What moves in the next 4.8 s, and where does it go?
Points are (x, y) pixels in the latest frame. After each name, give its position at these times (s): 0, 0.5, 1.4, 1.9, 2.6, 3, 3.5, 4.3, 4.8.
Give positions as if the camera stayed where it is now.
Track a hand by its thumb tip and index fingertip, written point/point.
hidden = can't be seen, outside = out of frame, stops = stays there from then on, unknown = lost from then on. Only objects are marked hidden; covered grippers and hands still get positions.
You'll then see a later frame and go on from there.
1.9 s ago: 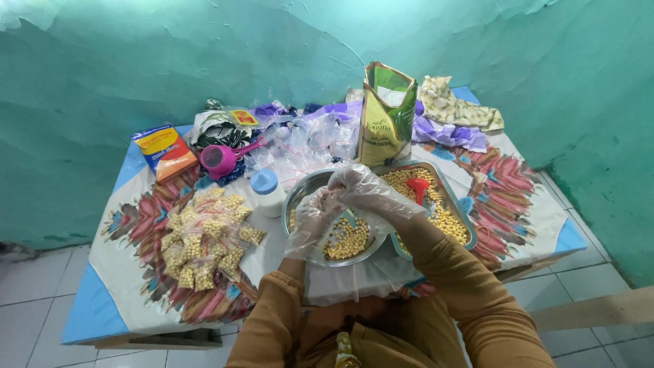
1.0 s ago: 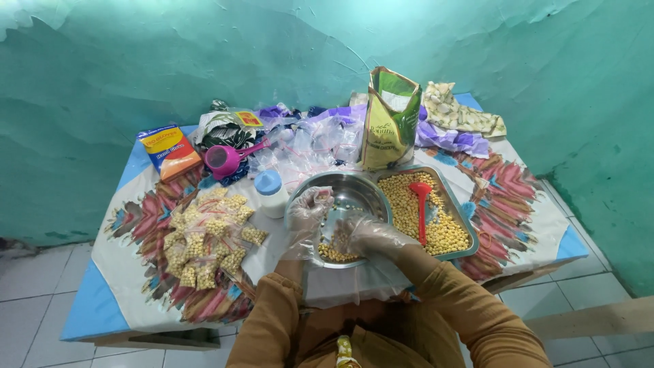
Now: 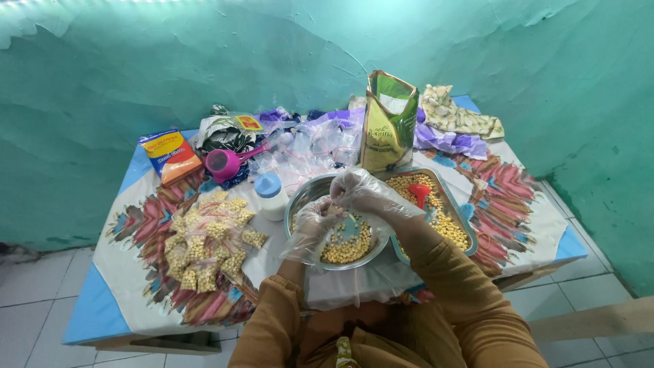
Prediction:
left hand: (346, 218)/(340, 206) (346, 219)/(339, 205) (332, 199)/(333, 196) (337, 210)/(329, 197) (345, 219)/(339, 207) (335, 207)/(332, 199) (331, 213)/(328, 201) (326, 205)/(324, 200) (330, 206)/(326, 202)
right hand: (336, 201)/(332, 202) (338, 194)/(324, 196) (337, 251)/(340, 226) (341, 234)/(337, 232) (339, 200)/(329, 192) (322, 208)/(324, 204) (328, 208)/(324, 204) (338, 204)/(335, 199) (322, 209)/(324, 203)

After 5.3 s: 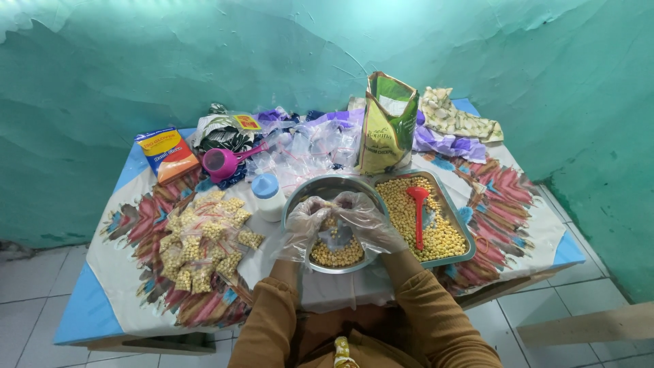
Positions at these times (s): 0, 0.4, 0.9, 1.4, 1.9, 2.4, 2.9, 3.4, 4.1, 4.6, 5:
small clear zip bag of yellow snack balls: (328, 219) (329, 220) (329, 221) (328, 223) (328, 223) (327, 222) (328, 218) (327, 208) (289, 232) (212, 231) hidden
left hand: (329, 209)/(328, 204) (329, 209)/(327, 205) (329, 208)/(327, 207) (329, 213)/(328, 213) (328, 213)/(329, 214) (331, 203)/(327, 204) (330, 203)/(328, 203) (325, 200)/(329, 198) (280, 216)/(290, 224) (222, 224)/(219, 227) (202, 211)/(198, 211)
right hand: (321, 211)/(325, 210) (323, 208)/(327, 208) (332, 212)/(332, 213) (337, 205)/(335, 209) (333, 207)/(333, 210) (335, 203)/(333, 208) (334, 206)/(335, 202) (343, 205)/(330, 194) (285, 221)/(286, 218) (225, 219)/(225, 219) (201, 224)/(195, 220)

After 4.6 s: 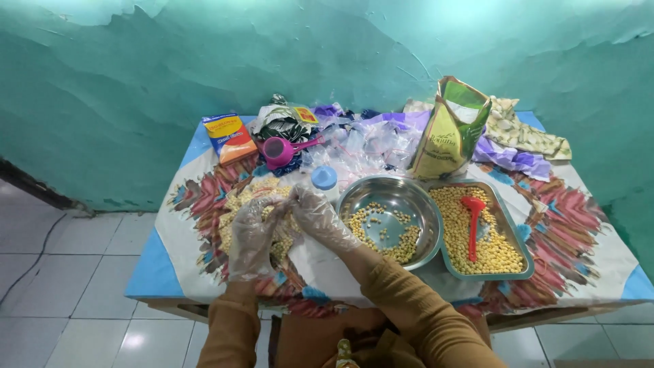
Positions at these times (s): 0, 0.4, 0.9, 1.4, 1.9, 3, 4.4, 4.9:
small clear zip bag of yellow snack balls: hidden hidden hidden hidden hidden (400, 157) (391, 203) (392, 204)
left hand: (293, 207)/(288, 209) (268, 193)/(264, 192) (276, 177)/(274, 179) (372, 161)/(377, 150) (394, 147)/(385, 132) (391, 148)/(389, 148) (391, 205)/(384, 196) (391, 208)/(392, 194)
right hand: (291, 204)/(290, 203) (266, 205)/(261, 201) (277, 196)/(271, 192) (359, 160)/(365, 151) (387, 149)/(387, 142) (415, 142)/(409, 133) (379, 206)/(383, 203) (394, 202)/(385, 207)

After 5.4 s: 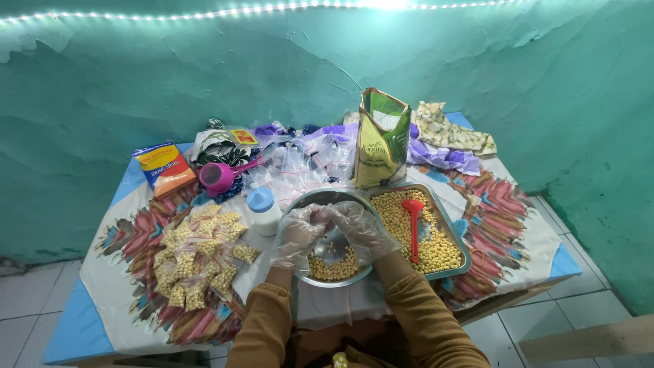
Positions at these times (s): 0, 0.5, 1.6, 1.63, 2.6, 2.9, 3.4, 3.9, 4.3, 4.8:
small clear zip bag of yellow snack balls: (322, 217) (325, 218) (302, 208) (302, 208) (309, 216) (315, 220) (329, 222) (328, 225) (315, 216) (310, 216)
left hand: (335, 221)/(331, 214) (334, 223)/(332, 209) (317, 199)/(304, 193) (318, 200)/(305, 194) (328, 218)/(316, 200) (332, 223)/(321, 203) (346, 233)/(340, 215) (345, 236)/(338, 215) (332, 221)/(322, 203) (330, 219)/(320, 204)
right hand: (330, 214)/(321, 221) (321, 221)/(318, 217) (306, 267)/(311, 241) (311, 274)/(313, 248) (340, 264)/(331, 253) (336, 256)/(334, 250) (338, 219)/(329, 216) (336, 217)/(324, 214) (342, 233)/(338, 222) (331, 247)/(330, 245)

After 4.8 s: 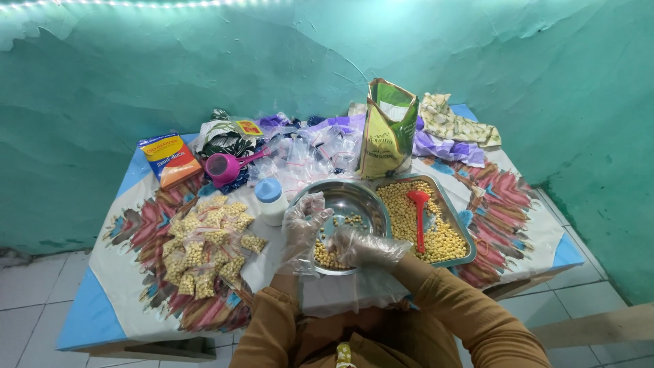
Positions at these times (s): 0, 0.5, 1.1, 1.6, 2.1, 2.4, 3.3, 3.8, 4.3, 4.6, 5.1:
small clear zip bag of yellow snack balls: (314, 206) (321, 212) (333, 216) (332, 217) (318, 211) (310, 208) (321, 212) (335, 220) (332, 220) (317, 213) (314, 211)
left hand: (335, 210)/(324, 195) (340, 215)/(330, 200) (350, 228)/(343, 214) (348, 229)/(343, 215) (336, 213)/(327, 199) (325, 204)/(317, 194) (338, 217)/(330, 201) (350, 232)/(345, 219) (345, 228)/(341, 215) (333, 210)/(329, 207) (334, 212)/(325, 204)
right hand: (334, 238)/(333, 236) (348, 227)/(344, 222) (337, 214)/(335, 209) (339, 208)/(330, 206) (348, 226)/(341, 221) (323, 260)/(318, 238) (349, 223)/(343, 220) (344, 213)/(336, 211) (343, 207)/(335, 207) (351, 233)/(345, 224) (348, 256)/(342, 258)

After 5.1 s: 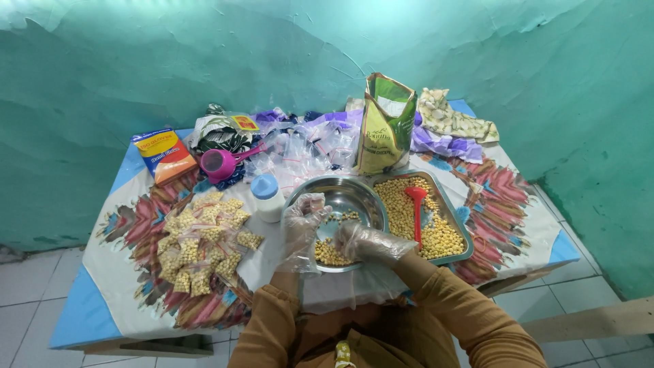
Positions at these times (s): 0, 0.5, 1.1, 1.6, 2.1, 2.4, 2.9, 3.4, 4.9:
small clear zip bag of yellow snack balls: (314, 205) (323, 210) (333, 215) (319, 208) (313, 202) (318, 206) (332, 213) (330, 211) (328, 216)
left hand: (333, 207)/(324, 199) (339, 217)/(331, 206) (347, 225)/(340, 213) (339, 210)/(330, 202) (332, 202)/(324, 196) (334, 206)/(327, 199) (346, 219)/(341, 210) (340, 218)/(335, 212) (328, 211)/(328, 208)
right hand: (347, 251)/(341, 253) (343, 214)/(339, 212) (338, 206)/(330, 204) (340, 206)/(333, 199) (330, 260)/(329, 247) (343, 233)/(337, 230) (342, 205)/(330, 202) (340, 203)/(334, 201) (331, 211)/(329, 206)

